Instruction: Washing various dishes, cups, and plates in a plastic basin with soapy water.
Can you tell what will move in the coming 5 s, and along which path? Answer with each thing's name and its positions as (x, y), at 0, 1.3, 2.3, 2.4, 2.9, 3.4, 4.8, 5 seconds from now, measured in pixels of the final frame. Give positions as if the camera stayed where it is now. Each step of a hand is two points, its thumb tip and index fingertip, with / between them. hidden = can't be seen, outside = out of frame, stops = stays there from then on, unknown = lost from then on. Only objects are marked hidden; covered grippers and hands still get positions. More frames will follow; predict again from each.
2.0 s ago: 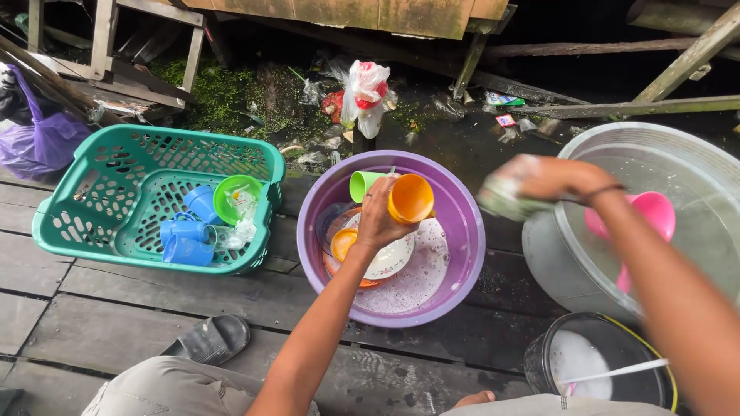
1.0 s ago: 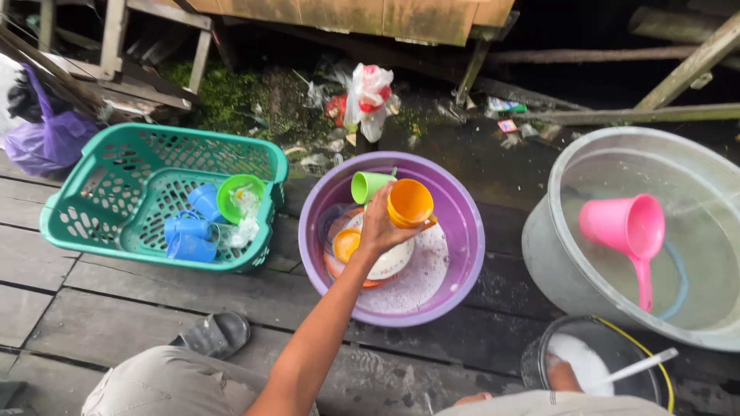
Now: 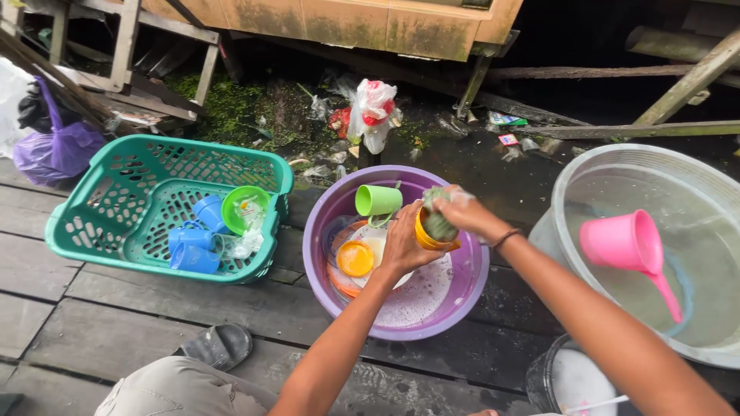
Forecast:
orange plastic mug with cartoon print: (435, 231) (463, 248) (450, 244) (447, 232) (436, 219) (417, 252) (453, 215) (429, 196)
green soapy scrubbing cloth: (441, 213) hidden (448, 255) (438, 239) (434, 220) (445, 237) (484, 166) (466, 181)
left hand: (451, 253)/(420, 200) (465, 272)/(463, 229) (456, 261)/(444, 224) (448, 248)/(434, 212) (444, 245)/(431, 192) (433, 262)/(446, 211) (445, 211)/(454, 199) (416, 193)/(437, 187)
right hand: (436, 202)/(442, 195) (430, 250)/(425, 245) (432, 259)/(425, 255) (428, 257)/(422, 252) (427, 227)/(427, 217) (442, 254)/(436, 246) (467, 174)/(471, 154) (454, 198)/(462, 166)

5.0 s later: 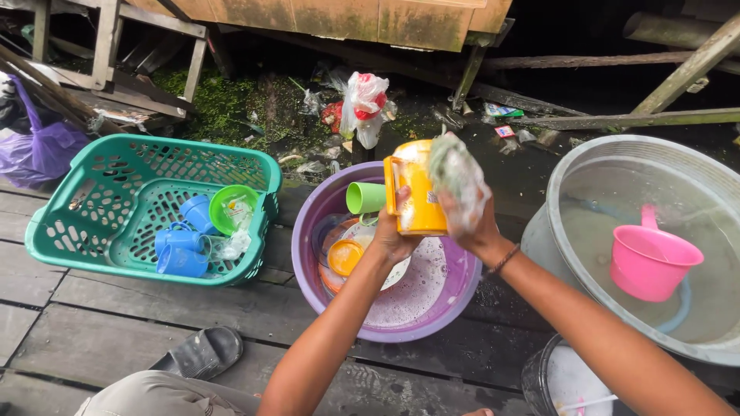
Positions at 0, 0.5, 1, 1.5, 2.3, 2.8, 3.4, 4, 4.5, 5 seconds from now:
orange plastic mug with cartoon print: (419, 191) (422, 206) (456, 193) (435, 183) (444, 196) (420, 188) (433, 197) (396, 177) (410, 187) (396, 181)
green soapy scrubbing cloth: (456, 176) (463, 180) (506, 144) (489, 164) (505, 165) (484, 156) (489, 170) (464, 211) (493, 151) (426, 215)
left hand: (405, 188)/(427, 181) (400, 200)/(439, 187) (430, 195)/(440, 182) (405, 187)/(440, 181) (461, 218)/(444, 184) (407, 200)/(439, 191) (458, 210)/(425, 167) (396, 180)/(402, 167) (406, 174)/(402, 176) (384, 172)/(418, 170)
right hand: (443, 194)/(452, 160) (438, 191)/(444, 160) (488, 156)/(490, 141) (466, 159)/(474, 143) (494, 149)/(488, 151) (463, 157)/(477, 127) (475, 163)/(472, 160) (451, 169)/(441, 180) (487, 146)/(484, 135) (408, 230)/(401, 208)

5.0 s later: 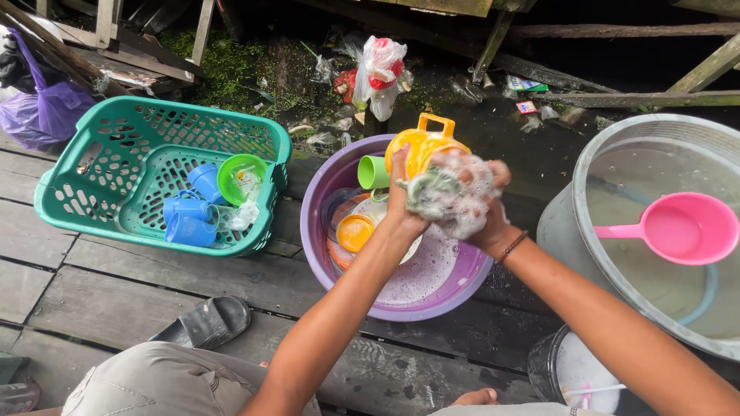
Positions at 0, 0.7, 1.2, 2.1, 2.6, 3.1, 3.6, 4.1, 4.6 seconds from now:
orange plastic mug with cartoon print: (423, 156) (289, 134) (177, 186) (161, 160) stops
green soapy scrubbing cloth: (447, 194) (529, 135) (531, 134) (522, 143) (496, 173) (498, 224) (497, 206) (486, 156) (469, 169)
light green plastic mug: (373, 172) (373, 172) (373, 172) (387, 172) (433, 171) (451, 227) (464, 198) (455, 188) (443, 193)
left hand: (402, 146)/(439, 145) (262, 123)/(294, 114) (169, 178)/(169, 220) (381, 183)/(380, 171) (400, 174)/(396, 164) (423, 200)/(434, 191) (446, 199)/(436, 182) (449, 226)/(438, 182) (443, 225)/(433, 178)
right hand: (426, 209)/(421, 186) (518, 125)/(518, 120) (519, 124)/(520, 122) (510, 135)/(512, 131) (473, 165)/(481, 148) (465, 198)/(451, 198) (462, 182)/(465, 187) (492, 140)/(492, 130) (460, 195)/(451, 180)

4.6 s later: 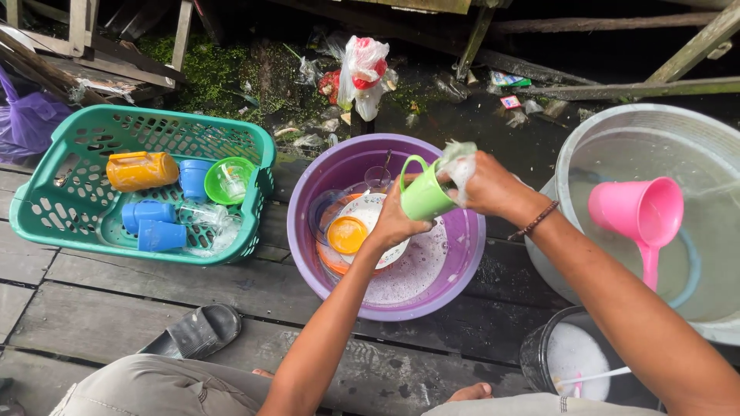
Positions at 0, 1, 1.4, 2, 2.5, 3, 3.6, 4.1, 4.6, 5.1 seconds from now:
green soapy scrubbing cloth: (457, 168) (474, 213) (462, 202) (472, 211) (466, 209) (492, 164) (476, 153) (510, 130) (511, 122) (476, 160)
light green plastic mug: (427, 193) (440, 209) (430, 198) (443, 202) (431, 202) (436, 169) (425, 169) (445, 168) (437, 165) (436, 159)
left hand: (433, 225)/(421, 178) (435, 227)/(430, 181) (421, 226)/(425, 176) (437, 228)/(430, 185) (418, 226)/(423, 181) (432, 172)/(432, 150) (420, 157)/(415, 157) (409, 153)/(433, 161) (412, 159)/(445, 172) (406, 159)/(419, 151)
right hand: (448, 194)/(439, 179) (463, 226)/(450, 221) (445, 218)/(432, 208) (441, 220)/(435, 212) (442, 218)/(424, 203) (465, 170)/(470, 156) (445, 173)/(455, 145) (511, 112)/(508, 102) (540, 111)/(521, 96) (427, 180)/(453, 132)

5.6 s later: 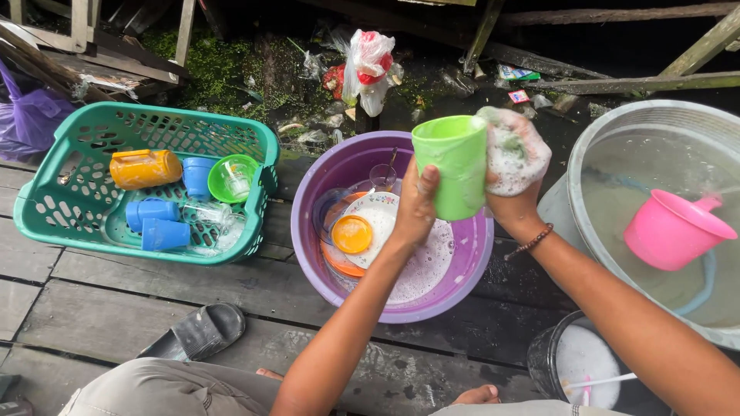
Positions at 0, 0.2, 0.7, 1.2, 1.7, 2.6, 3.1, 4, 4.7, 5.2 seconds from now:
green soapy scrubbing cloth: (511, 153) (503, 153) (496, 163) (508, 163) (477, 178) (465, 165) (520, 146) (512, 150) (515, 156) (506, 158)
light green plastic mug: (451, 166) (446, 171) (440, 167) (444, 176) (426, 160) (430, 139) (353, 143) (201, 234) stops
round orange lid: (351, 235) (351, 235) (351, 235) (351, 235) (351, 235) (351, 235) (351, 235) (351, 235) (350, 219) (169, 174)
left hand: (429, 169)/(443, 145) (409, 169)/(445, 155) (453, 166)/(404, 133) (445, 173)/(428, 138) (406, 152)/(390, 126) (418, 152)/(445, 145) (343, 148)/(365, 144) (363, 213)/(361, 185) (332, 221)/(328, 223) (200, 162)/(204, 154)
right hand: (477, 141)/(494, 118) (481, 143)/(485, 130) (469, 159)/(475, 142) (505, 125)/(485, 146) (454, 169)/(455, 143) (439, 194)/(425, 178) (503, 148)/(496, 134) (493, 142)/(488, 141) (492, 156)/(490, 146) (486, 150)/(482, 150)

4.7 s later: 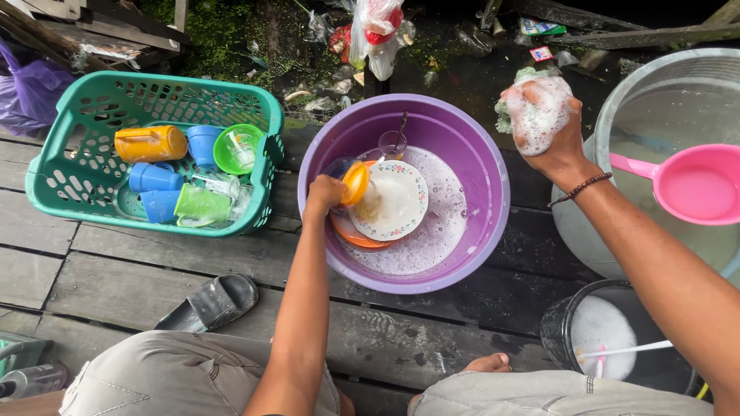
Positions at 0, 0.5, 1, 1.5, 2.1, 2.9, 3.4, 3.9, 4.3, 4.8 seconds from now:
green soapy scrubbing cloth: (534, 110) (524, 112) (517, 122) (520, 113) (521, 112) (450, 168) (464, 151) (442, 181) (479, 127) (492, 103)
round orange lid: (354, 184) (160, 140) (172, 156) stops
white plate with floral rim: (388, 201) (388, 201) (382, 199) (382, 200) (369, 200) (473, 167) (476, 171) (473, 162) (477, 166) (449, 132)
left hand: (337, 187)/(333, 189) (196, 127)/(200, 119) (399, 190)/(425, 178) (410, 180)/(414, 178) (378, 185)/(395, 177) (438, 153)/(443, 133) (426, 147)/(440, 154) (421, 141)/(428, 143) (423, 146)/(434, 146) (387, 119)/(396, 115)
right hand: (508, 111)/(506, 99) (502, 104)/(496, 104) (494, 116)/(494, 110) (494, 104)/(499, 108) (494, 100)/(503, 111) (445, 177)/(437, 159) (467, 183)/(443, 151) (430, 201)/(432, 172) (477, 163)/(458, 133) (478, 104)/(482, 86)

